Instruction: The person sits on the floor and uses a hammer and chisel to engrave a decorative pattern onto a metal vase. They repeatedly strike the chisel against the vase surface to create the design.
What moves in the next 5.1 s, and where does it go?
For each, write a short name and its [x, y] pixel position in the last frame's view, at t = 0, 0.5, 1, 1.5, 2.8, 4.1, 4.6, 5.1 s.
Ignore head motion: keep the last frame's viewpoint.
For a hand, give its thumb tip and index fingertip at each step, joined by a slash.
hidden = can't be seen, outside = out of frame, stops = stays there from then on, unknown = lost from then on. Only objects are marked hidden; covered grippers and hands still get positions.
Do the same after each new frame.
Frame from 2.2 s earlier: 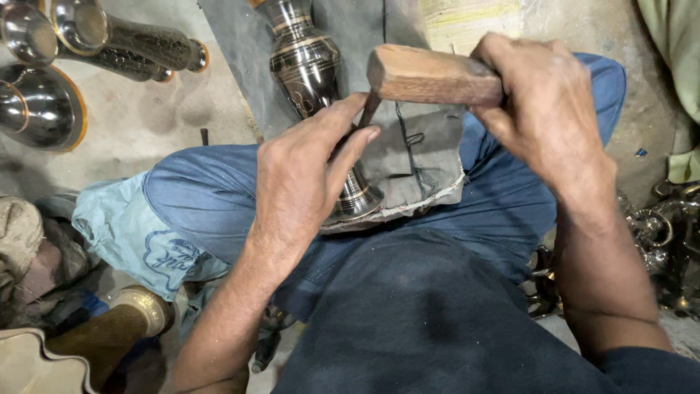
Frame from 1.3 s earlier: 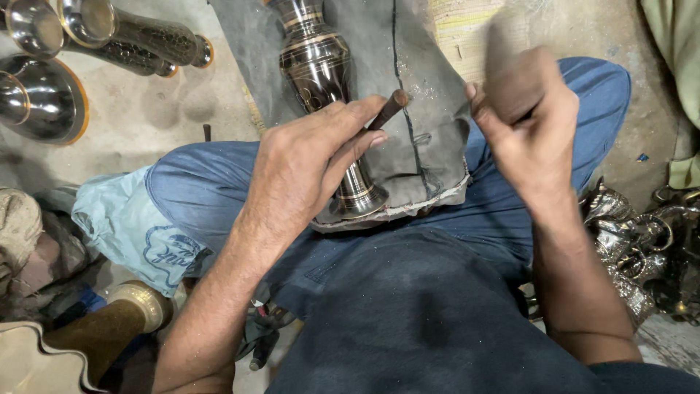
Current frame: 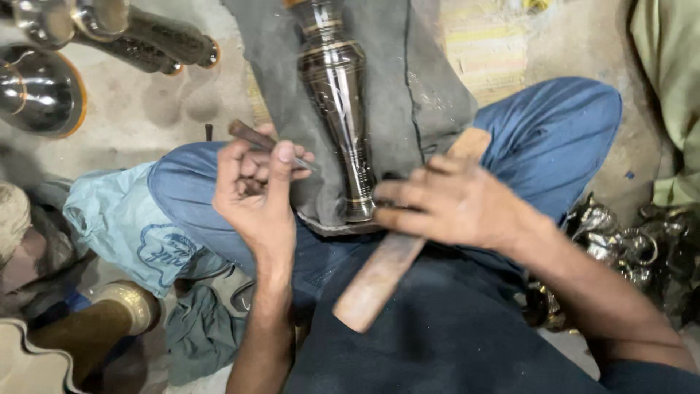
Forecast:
wooden block mallet: [413, 232] [388, 237] [482, 32] [460, 52] [454, 133] [437, 203] [472, 90] [464, 51]
small metal chisel: [273, 147] [336, 141] [344, 133] [339, 137] [294, 155] [338, 136] [333, 130] [334, 131]
left hand: [287, 147]/[270, 130] [345, 145]/[322, 123] [359, 146]/[336, 126] [356, 149]/[330, 135] [320, 161]/[295, 151] [350, 143]/[325, 117] [349, 145]/[328, 117] [350, 146]/[328, 123]
right hand: [398, 199]/[381, 201] [385, 230]/[359, 219] [461, 52]/[470, 15] [448, 71]/[461, 32] [455, 135]/[462, 111] [424, 204]/[428, 177] [459, 114]/[457, 52] [432, 70]/[454, 30]

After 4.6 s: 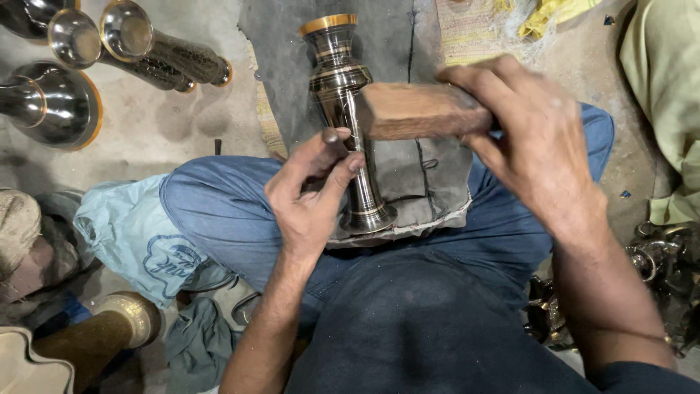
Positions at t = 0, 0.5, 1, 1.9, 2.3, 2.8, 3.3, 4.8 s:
wooden block mallet: [470, 112] [463, 77] [467, 83] [497, 114] [486, 117] [510, 150] [512, 179] [451, 62]
small metal chisel: [340, 147] [342, 148] [349, 149] [363, 150] [377, 148] [403, 164] [410, 191] [340, 158]
left hand: [356, 161]/[336, 135] [356, 162]/[336, 140] [358, 162]/[340, 146] [369, 167]/[365, 134] [380, 171]/[376, 134] [393, 183]/[409, 152] [371, 187]/[414, 169] [362, 162]/[347, 140]
right hand: [459, 133]/[457, 78] [434, 93]/[454, 59] [445, 95]/[452, 60] [458, 114]/[488, 98] [476, 123]/[494, 106] [483, 139]/[499, 141] [479, 152]/[497, 154] [425, 85]/[435, 43]

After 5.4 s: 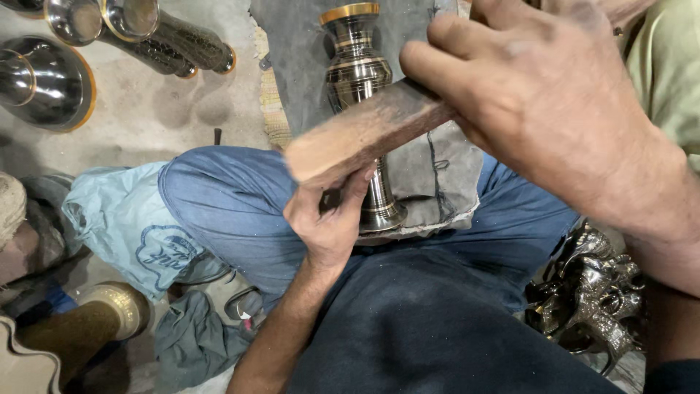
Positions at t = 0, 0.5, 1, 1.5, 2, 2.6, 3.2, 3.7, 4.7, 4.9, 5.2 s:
wooden block mallet: [465, 82] [491, 87] [524, 110] [510, 110] [508, 122] [522, 120] [536, 112] [442, 48] [446, 66] [483, 89] [527, 124]
small metal chisel: hidden hidden [399, 143] [397, 147] [389, 165] [379, 155] [391, 166] [357, 159] [372, 161] [380, 160] [392, 159]
left hand: [369, 171]/[340, 159] [373, 170]/[350, 154] [399, 167]/[395, 128] [399, 169]/[393, 131] [398, 177]/[394, 142] [385, 175]/[386, 142] [385, 180]/[385, 152] [364, 163]/[353, 139] [382, 174]/[367, 149] [380, 171]/[373, 145] [387, 174]/[388, 141]
right hand: [442, 94]/[445, 61] [461, 102]/[470, 66] [505, 122]/[515, 104] [487, 120]/[509, 93] [489, 127]/[508, 109] [501, 115]/[510, 89] [523, 110]/[527, 92] [437, 71]/[407, 20] [433, 91]/[419, 37] [464, 88]/[467, 57] [504, 115]/[517, 97]

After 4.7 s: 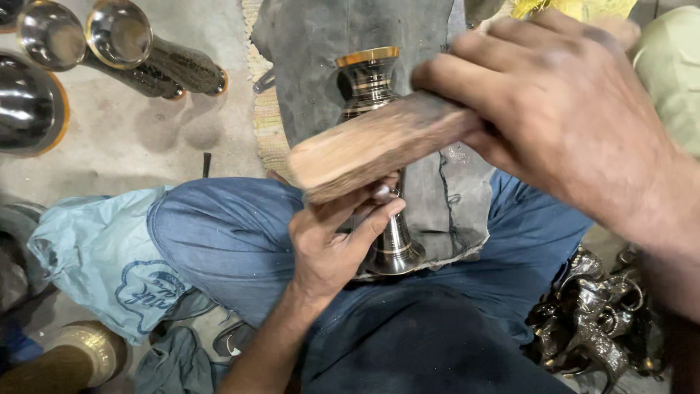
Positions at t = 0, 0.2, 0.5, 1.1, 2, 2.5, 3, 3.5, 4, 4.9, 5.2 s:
wooden block mallet: [465, 107] [500, 130] [543, 165] [530, 177] [463, 93] [422, 143] [415, 85] [477, 110] [547, 156] [544, 176] [529, 184]
small metal chisel: [383, 196] [391, 196] [404, 196] [383, 198] [351, 202] [358, 210] [366, 217] [406, 182] [425, 176] [416, 207] [404, 211]
left hand: [393, 209]/[378, 185] [391, 207]/[384, 180] [399, 211]/[401, 178] [409, 224]/[423, 188] [364, 202]/[348, 192] [377, 215]/[351, 208] [372, 222]/[344, 204] [402, 201]/[403, 162] [419, 200]/[422, 159] [404, 226]/[419, 189] [400, 227]/[417, 191]
right hand: [450, 130]/[439, 79] [480, 128]/[485, 99] [518, 155]/[534, 139] [523, 153]/[532, 155] [454, 107]/[433, 73] [447, 145]/[436, 114] [367, 145]/[386, 34] [445, 138]/[468, 80] [506, 167]/[527, 143] [501, 183]/[522, 161] [519, 187]/[530, 157]

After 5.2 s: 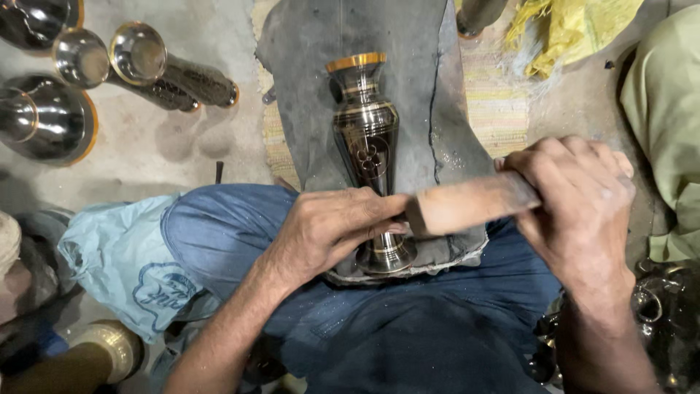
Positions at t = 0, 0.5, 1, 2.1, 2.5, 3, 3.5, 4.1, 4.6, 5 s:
wooden block mallet: [523, 190] [483, 237] [433, 266] [506, 163] [518, 116] [486, 138] [500, 158] [508, 180] [488, 164] [493, 168]
small metal chisel: [398, 217] [351, 214] [301, 204] [395, 183] [391, 181] [363, 195] hidden hidden [385, 180] [390, 185]
left hand: [395, 232]/[410, 198] [363, 222]/[365, 195] [311, 203]/[297, 186] [399, 201]/[391, 166] [396, 200]/[388, 166] [376, 204]/[355, 187] [371, 215]/[355, 200] [373, 230]/[360, 221] [392, 198]/[383, 160] [395, 203]/[388, 166]
right hand: [514, 193]/[522, 163] [471, 235]/[480, 211] [438, 274]/[427, 243] [491, 190]/[504, 143] [494, 131]/[506, 82] [480, 150]/[487, 114] [490, 171]/[492, 125] [494, 184]/[504, 160] [487, 180]/[493, 135] [487, 169]/[493, 145]

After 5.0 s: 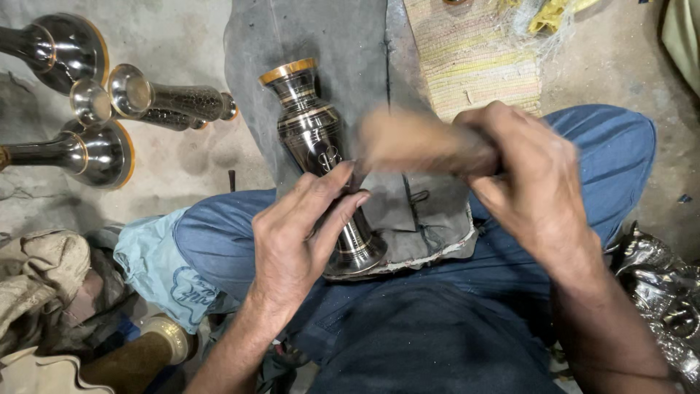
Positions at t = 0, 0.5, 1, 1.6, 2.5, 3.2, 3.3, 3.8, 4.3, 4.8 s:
wooden block mallet: [470, 149] [474, 148] [478, 173] [480, 187] [488, 173] [424, 244] [410, 251] [410, 256] [485, 153] [477, 143]
small metal chisel: [352, 183] [364, 183] [366, 191] [370, 197] [379, 193] [274, 178] [274, 179] [336, 190] [365, 175] [365, 180]
left hand: [361, 200]/[346, 163] [366, 206]/[357, 166] [370, 213]/[366, 173] [371, 217]/[374, 178] [374, 209]/[379, 174] [288, 186]/[279, 158] [283, 183]/[270, 154] [358, 200]/[341, 166] [371, 202]/[364, 161] [372, 203]/[361, 165]
right hand: [467, 150]/[466, 124] [461, 176]/[469, 147] [477, 182]/[480, 149] [468, 200]/[483, 172] [483, 198]/[504, 172] [428, 239]/[414, 212] [413, 247]/[393, 227] [420, 252]/[401, 228] [485, 176]/[489, 131] [476, 158]/[492, 132]

